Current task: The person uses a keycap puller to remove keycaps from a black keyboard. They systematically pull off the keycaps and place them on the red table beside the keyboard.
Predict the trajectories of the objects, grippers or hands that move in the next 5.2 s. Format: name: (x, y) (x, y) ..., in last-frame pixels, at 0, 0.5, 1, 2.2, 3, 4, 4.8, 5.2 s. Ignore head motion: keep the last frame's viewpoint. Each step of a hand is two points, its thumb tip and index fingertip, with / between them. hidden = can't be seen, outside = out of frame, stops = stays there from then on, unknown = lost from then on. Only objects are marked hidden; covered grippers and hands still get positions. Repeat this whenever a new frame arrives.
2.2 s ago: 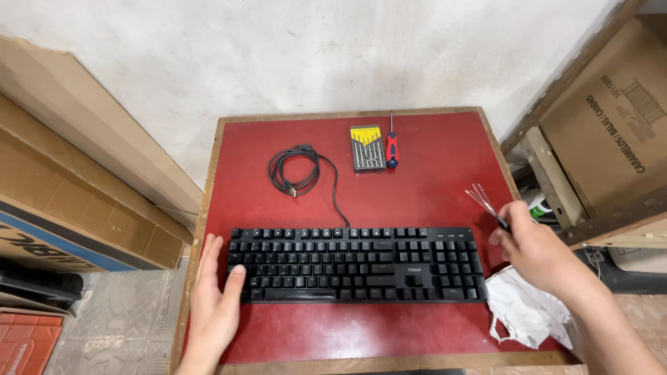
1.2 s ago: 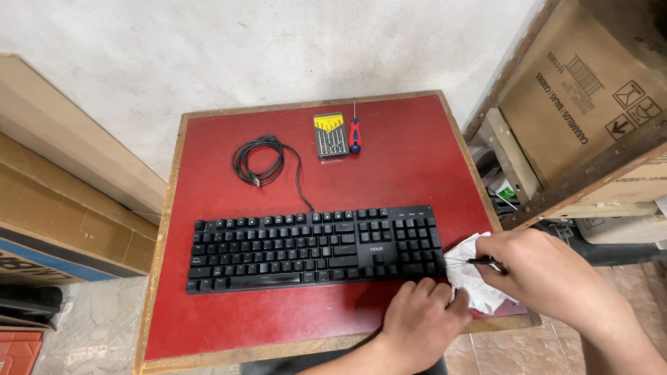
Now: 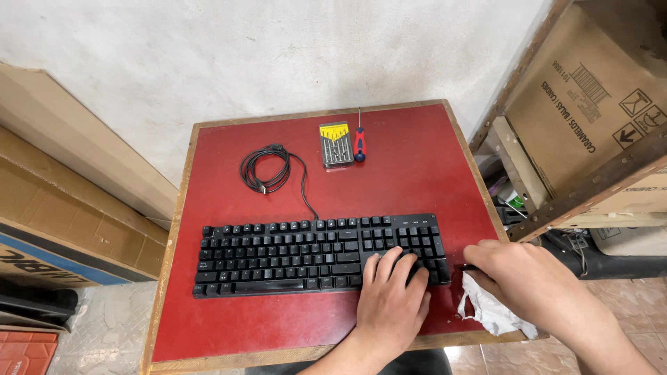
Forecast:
black keyboard: (321, 256) (321, 256) (321, 256) (310, 256) (305, 291) (307, 239) (310, 203) (308, 205)
black-handled wire keycap puller: (471, 268) (457, 268) (454, 269) (459, 275) (478, 319) (456, 250) (446, 215) (446, 215)
left hand: (425, 289)/(423, 272) (426, 300)/(422, 277) (430, 301)/(427, 279) (261, 298)/(233, 251) (254, 339)/(225, 293) (265, 278)/(238, 243) (268, 249)/(243, 217) (268, 250)/(243, 217)
right hand: (473, 276)/(489, 276) (439, 281)/(459, 276) (437, 283)/(449, 276) (441, 283)/(434, 266) (457, 321)/(452, 310) (438, 259)/(434, 251) (431, 223)/(427, 218) (431, 223)/(426, 219)

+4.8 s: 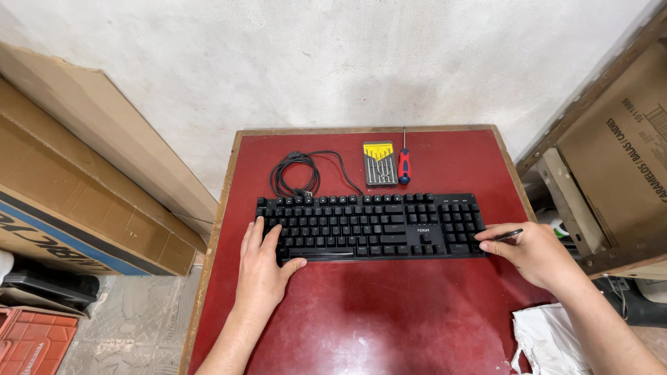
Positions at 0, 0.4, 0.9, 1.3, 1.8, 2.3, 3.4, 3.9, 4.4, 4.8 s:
black-handled wire keycap puller: (499, 236) (499, 237) (501, 245) (505, 244) (506, 238) (506, 236) (506, 236) (513, 238) (508, 238) (526, 233)
left hand: (303, 259)/(278, 225) (303, 261)/(278, 225) (299, 261)/(277, 226) (299, 262)/(278, 227) (292, 257)/(278, 234) (290, 257)/(273, 233) (287, 253)/(270, 231) (288, 253)/(271, 232) (292, 251)/(276, 228) (471, 271)/(463, 206)
right hand: (482, 245)/(476, 238) (482, 245)/(475, 239) (483, 250)/(478, 242) (485, 252)/(479, 242) (489, 248)/(483, 238) (490, 250)/(486, 242) (488, 247)/(486, 243) (494, 246)/(490, 242) (490, 245)/(490, 243) (500, 242)/(498, 234)

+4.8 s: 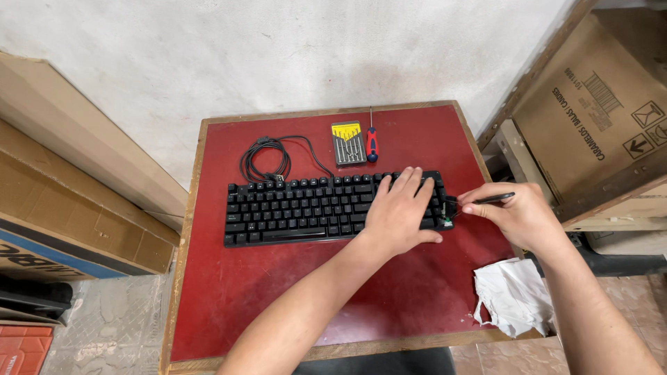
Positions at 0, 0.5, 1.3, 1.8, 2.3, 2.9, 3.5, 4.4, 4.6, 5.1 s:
black keyboard: (337, 208) (337, 208) (337, 208) (337, 208) (340, 207) (343, 230) (345, 233) (342, 238) stops
black-handled wire keycap puller: (484, 200) (499, 202) (510, 208) (508, 200) (489, 190) (500, 207) (502, 209) (511, 171) (512, 168) (503, 165)
long black keycap: (450, 206) (449, 216) (453, 218) (450, 213) hidden hidden hidden (479, 203) (479, 201) (474, 194)
blue-stem key switch: hidden hidden (448, 226) (404, 209) hidden hidden hidden (434, 172) (433, 171) (437, 177)
left hand: (438, 240)/(428, 180) (454, 233)/(451, 206) (453, 235)/(449, 223) (409, 218)/(409, 210) (237, 206)/(238, 210) (236, 231)/(239, 235) (240, 239)/(241, 242) (431, 176)/(435, 166) (431, 175)/(436, 166) (435, 186)/(435, 173)
right hand: (461, 211)/(459, 203) (470, 215)/(465, 210) (454, 227)/(447, 214) (454, 211)/(449, 202) (449, 206)/(448, 199) (460, 223)/(460, 217) (465, 225)/(464, 220) (469, 190)/(472, 185) (473, 190)/(475, 185) (467, 181)/(467, 180)

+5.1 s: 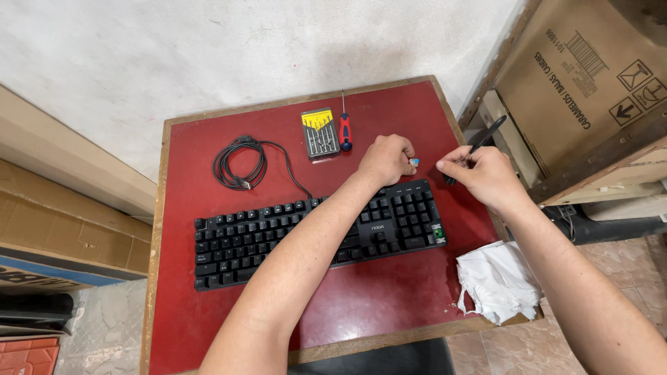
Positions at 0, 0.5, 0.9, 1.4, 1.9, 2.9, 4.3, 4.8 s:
black-handled wire keycap puller: (477, 145) (483, 138) (472, 151) (482, 149) (474, 161) (443, 158) (450, 226) (444, 223)
long black keycap: (449, 178) (437, 157) (426, 154) (431, 146) (426, 161) (407, 172) hidden (413, 165)
blue-stem key switch: (414, 161) hidden hidden hidden hidden hidden (435, 235) (435, 234)
left hand: (412, 171)/(412, 157) (445, 176)/(440, 148) (437, 162)/(433, 146) (430, 157)/(433, 138) (435, 163)/(438, 153) (402, 161)/(406, 155) (424, 180)/(426, 175) (421, 189)/(423, 186)
right hand: (441, 165)/(442, 163) (444, 143)/(442, 146) (431, 152)/(435, 147) (446, 140)/(443, 139) (435, 155)/(441, 155) (425, 170)/(423, 159) (441, 235)/(439, 230) (441, 235)/(432, 228)

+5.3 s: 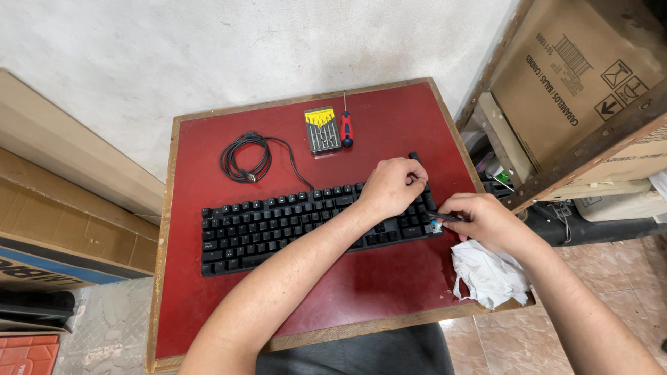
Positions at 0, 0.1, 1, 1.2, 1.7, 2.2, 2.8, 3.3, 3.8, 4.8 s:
black-handled wire keycap puller: (446, 217) (440, 219) (434, 223) (434, 220) (450, 230) (452, 208) (476, 181) (459, 194) (442, 181) (468, 176)
left hand: (422, 182)/(426, 180) (424, 182)/(427, 180) (423, 180)/(426, 180) (422, 179)/(425, 178) (418, 179)/(420, 179) (414, 181)/(418, 177) (413, 182)/(416, 179) (408, 186)/(409, 178) (409, 187)/(409, 179) (440, 207)/(441, 179)
right hand: (445, 225)/(441, 220) (442, 230)/(441, 221) (445, 226)/(436, 224) (444, 226)/(439, 223) (446, 235)/(438, 230) (450, 211)/(440, 195) (470, 184)/(453, 179) (447, 201)/(441, 197) (434, 190)/(427, 186) (460, 179)/(454, 177)

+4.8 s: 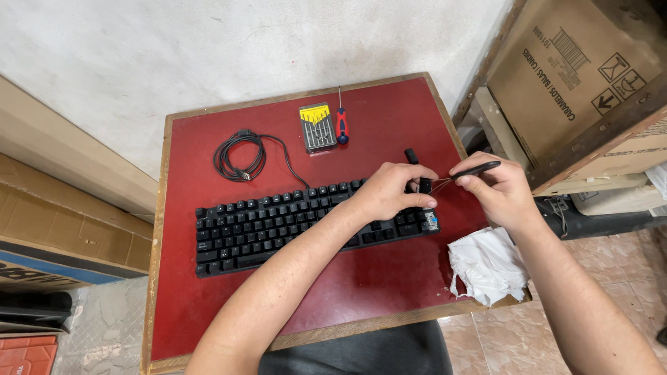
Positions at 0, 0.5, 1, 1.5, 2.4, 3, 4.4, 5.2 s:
black-handled wire keycap puller: (465, 173) (473, 173) (468, 176) (464, 187) (465, 190) (445, 197) (427, 199) (431, 193)
long black keycap: (425, 186) (427, 174) (433, 172) (441, 178) hidden hidden hidden hidden
left hand: (437, 204)/(437, 175) (432, 176)/(437, 166) (448, 182)/(441, 164) (442, 171)/(442, 159) (436, 188)/(435, 159) (399, 164)/(403, 148) (396, 170)/(400, 165) (439, 183)/(437, 170)
right hand: (457, 176)/(451, 174) (467, 174)/(460, 169) (454, 182)/(445, 159) (437, 190)/(435, 159) (439, 189)/(432, 181) (428, 199)/(426, 194) (439, 204)/(433, 198) (420, 205)/(418, 147)

